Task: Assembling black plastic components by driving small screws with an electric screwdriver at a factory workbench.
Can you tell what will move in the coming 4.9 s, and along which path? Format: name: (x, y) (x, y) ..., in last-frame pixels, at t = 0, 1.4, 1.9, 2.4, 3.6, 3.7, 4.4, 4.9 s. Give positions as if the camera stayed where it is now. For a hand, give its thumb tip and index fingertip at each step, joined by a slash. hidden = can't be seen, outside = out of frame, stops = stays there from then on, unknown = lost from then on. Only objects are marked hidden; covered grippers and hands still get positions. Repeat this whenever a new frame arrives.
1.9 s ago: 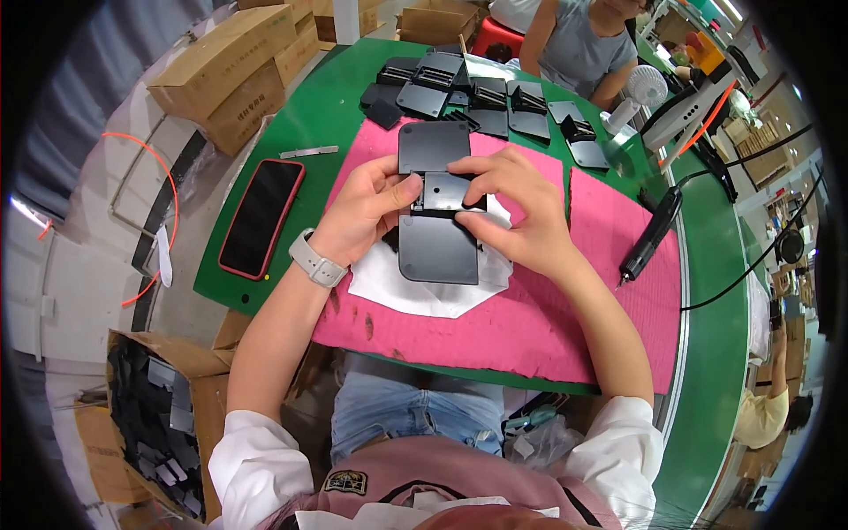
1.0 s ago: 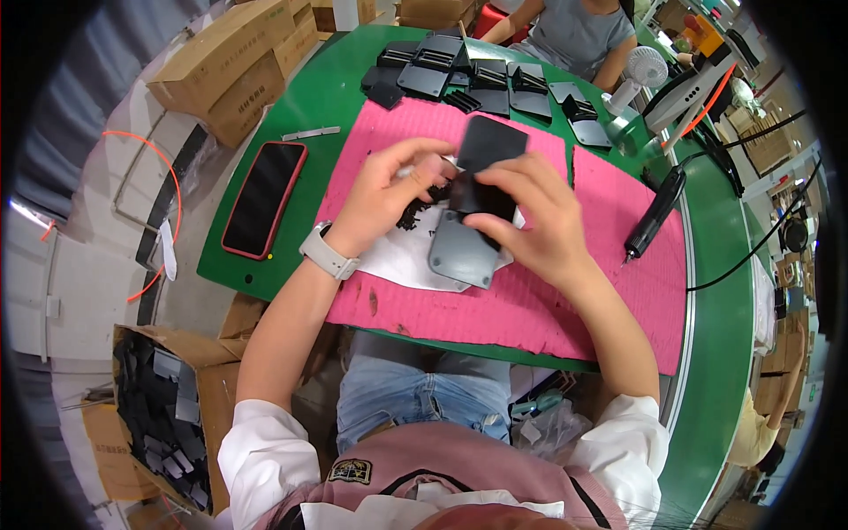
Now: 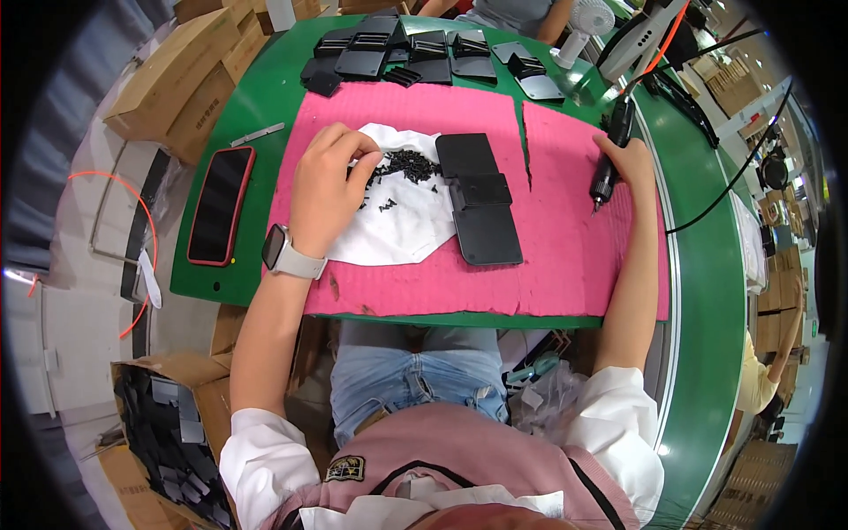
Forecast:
black electric screwdriver: (612, 150) (652, 95) (644, 104) (583, 85) (584, 89) (612, 95) (588, 100) (635, 109)
small black plastic plate: (481, 189) (481, 189) (481, 189) (483, 195) (508, 190) stops
left hand: (375, 156)/(369, 153) (447, 149)/(451, 158) (446, 158)/(454, 166) (456, 183)/(443, 190) (451, 189)/(448, 195) (457, 181)/(452, 183) (462, 212)/(454, 210) (497, 248)/(490, 171)
right hand: (597, 139)/(620, 160) (687, 119)/(635, 50) (672, 117)/(614, 50) (544, 58)/(528, 51) (526, 64)/(516, 57) (653, 101)/(625, 77) (654, 115)/(624, 104) (628, 97)/(592, 75)

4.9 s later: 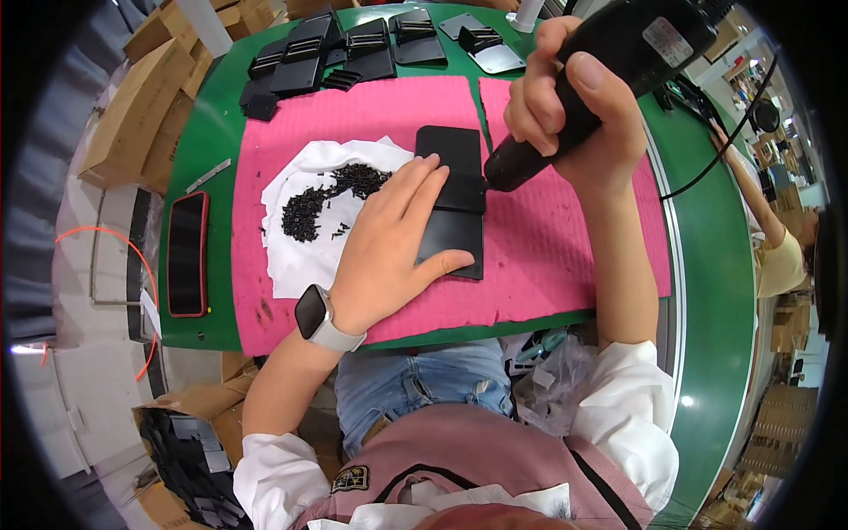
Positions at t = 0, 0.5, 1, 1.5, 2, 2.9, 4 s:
black electric screwdriver: (596, 82) (571, 78) (567, 86) (601, 140) (625, 165) stops
black folding phone stand: (452, 201) (452, 204) (454, 206) (447, 150) (438, 141) hidden hidden
black folding phone stand: (303, 60) (303, 60) (303, 60) (303, 60) (303, 60) (303, 60) (286, 170)
left hand: (465, 257)/(443, 173) (460, 252)/(441, 180) (463, 258)/(446, 177) (437, 202)/(428, 149) (379, 150)/(420, 146) outside (234, 174)/(251, 153)
right hand: (588, 63)/(537, 42) (536, 96)/(512, 84) (481, 115)/(493, 105) (574, 117)/(593, 97) (458, 199)/(461, 178) (394, 99)/(392, 84) (326, 275)/(273, 230)

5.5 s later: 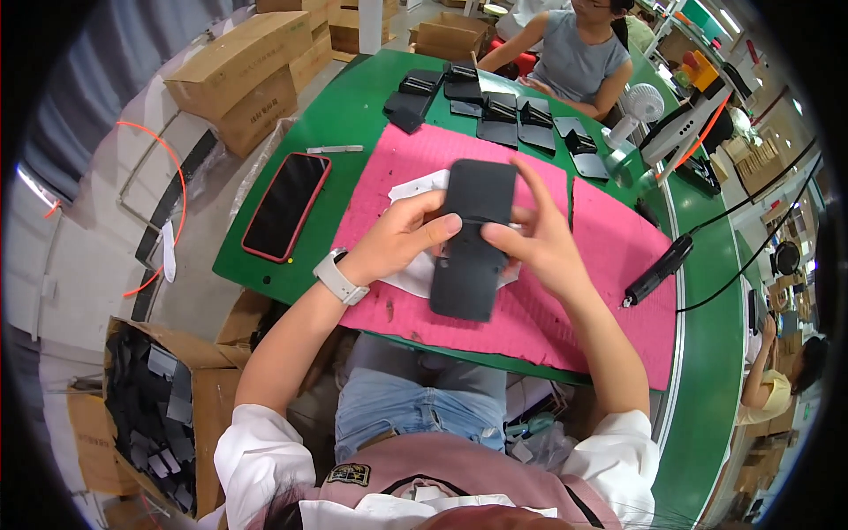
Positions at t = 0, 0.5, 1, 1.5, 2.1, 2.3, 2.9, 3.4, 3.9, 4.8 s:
black electric screwdriver: (660, 270) (660, 270) (655, 269) (671, 209) (673, 247) (670, 245) (664, 243) (672, 229) (666, 226) (673, 248)
black folding phone stand: (473, 238) (537, 268) (540, 270) (540, 270) (540, 270) (540, 270) (540, 270) (538, 267) (535, 268) (542, 271)
small black plastic plate: (474, 236) (541, 261) (542, 260) (542, 260) (542, 260) (542, 260) (542, 260) (546, 263) (544, 263) (550, 268)
left hand: (459, 229)/(468, 216) (461, 221)/(461, 208) (459, 199)/(456, 195) (538, 241)/(538, 238) (531, 277)/(529, 274) (528, 277)/(528, 268) (534, 294)/(530, 286) (531, 261)/(526, 253) (530, 262)/(521, 257) (535, 252)/(533, 256)
right hand: (489, 227)/(514, 165) (568, 254)/(577, 240) (648, 248)/(675, 264) (670, 193)/(655, 151) (689, 231)/(673, 195) (670, 211)/(661, 184) (684, 205)/(664, 233) (670, 204)/(659, 179) (634, 209)/(633, 189) (705, 237)/(695, 207)

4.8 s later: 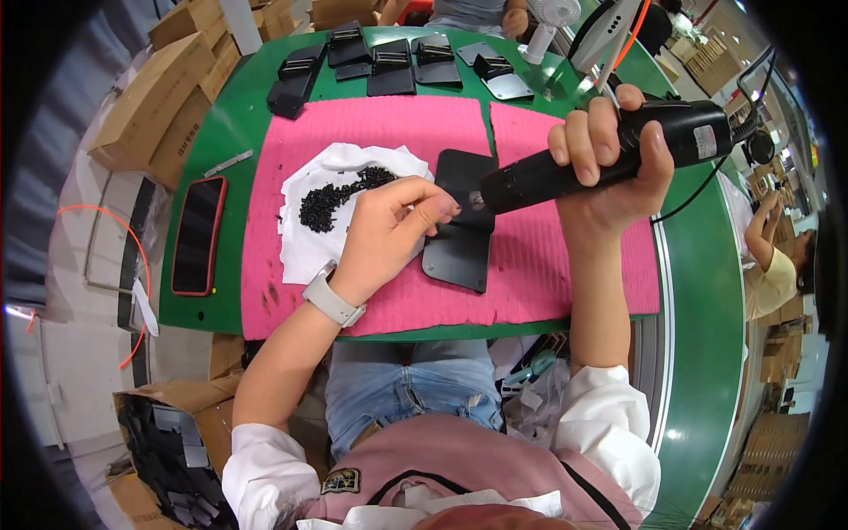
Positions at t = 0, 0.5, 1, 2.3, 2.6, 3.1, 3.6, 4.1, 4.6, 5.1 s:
black electric screwdriver: (612, 152) (592, 157) (567, 112) (602, 172) (607, 186) stops
black folding phone stand: (461, 220) (461, 220) (462, 219) (472, 205) (487, 233) (340, 314) (290, 515) hidden hidden hidden
small black plastic plate: (470, 215) (470, 213) (470, 212) (478, 198) hidden hidden hidden hidden hidden hidden
left hand: (445, 202)/(448, 206) (453, 220)/(456, 223) (447, 204)/(434, 197) (465, 219)/(453, 174) (465, 243)/(466, 218) (310, 311)/(338, 304) (277, 523)/(283, 517) (232, 489)/(232, 489) (257, 117)/(253, 108) (280, 138)/(278, 135)
right hand: (656, 129)/(629, 91) (658, 125)/(628, 92) (537, 93)/(527, 76) (599, 159)/(601, 157) (519, 256)/(525, 171) (458, 282)/(440, 254) outside outside (370, 74)/(395, 36) (387, 68)/(414, 50)

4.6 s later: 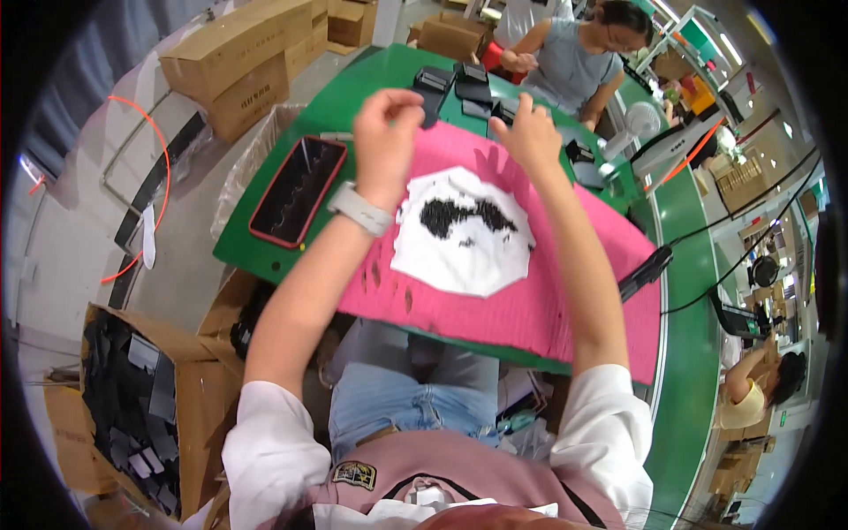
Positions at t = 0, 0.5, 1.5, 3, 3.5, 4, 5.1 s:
black electric screwdriver: (643, 274) (643, 274) (643, 274) (643, 274) (643, 274) (643, 274) (628, 253)
black folding phone stand: (504, 117) (505, 125) (437, 140) (468, 149) (483, 173) (545, 261) (556, 265)
small black plastic plate: hidden hidden hidden (498, 146) (497, 172) (555, 256) (571, 263)
left hand: (420, 113)/(419, 103) (422, 140)/(423, 137) (432, 124)/(431, 117) (458, 144)/(455, 125) (472, 168)/(472, 143) (463, 220)/(464, 208) (488, 182)/(484, 185)
right hand: (495, 121)/(527, 100) (499, 120)/(523, 113) (478, 115)/(466, 99) (498, 153)/(493, 133) (488, 170)/(503, 142) (560, 255)/(551, 254) (650, 222)/(632, 216)

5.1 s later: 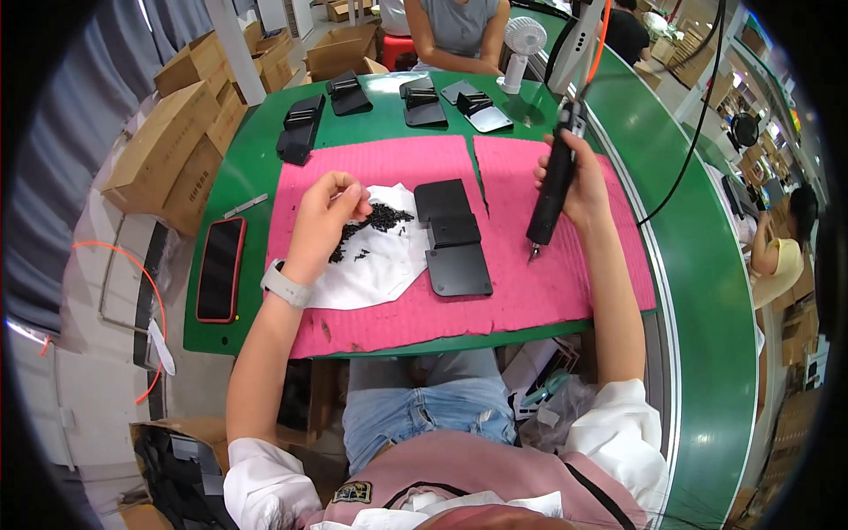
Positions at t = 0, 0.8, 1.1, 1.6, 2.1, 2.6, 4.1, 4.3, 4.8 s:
black electric screwdriver: (555, 179) (558, 144) (547, 147) (532, 136) (524, 138) (511, 133) (553, 163) (551, 162) (508, 143)
left hand: (359, 188)/(359, 192) (445, 223)/(446, 223) (448, 233)/(449, 230) (434, 218)/(418, 210) (441, 227)/(423, 216) (440, 226)/(427, 220) (439, 214)/(443, 224) (439, 216)/(446, 224) (434, 222)/(420, 215)
right hand: (565, 134)/(545, 138) (634, 124)/(560, 89) (616, 117)/(545, 92) (544, 120)/(509, 107) (534, 119)/(509, 114) (506, 125)/(493, 126) (627, 138)/(575, 110) (624, 138)/(573, 112) (524, 126)/(493, 114)

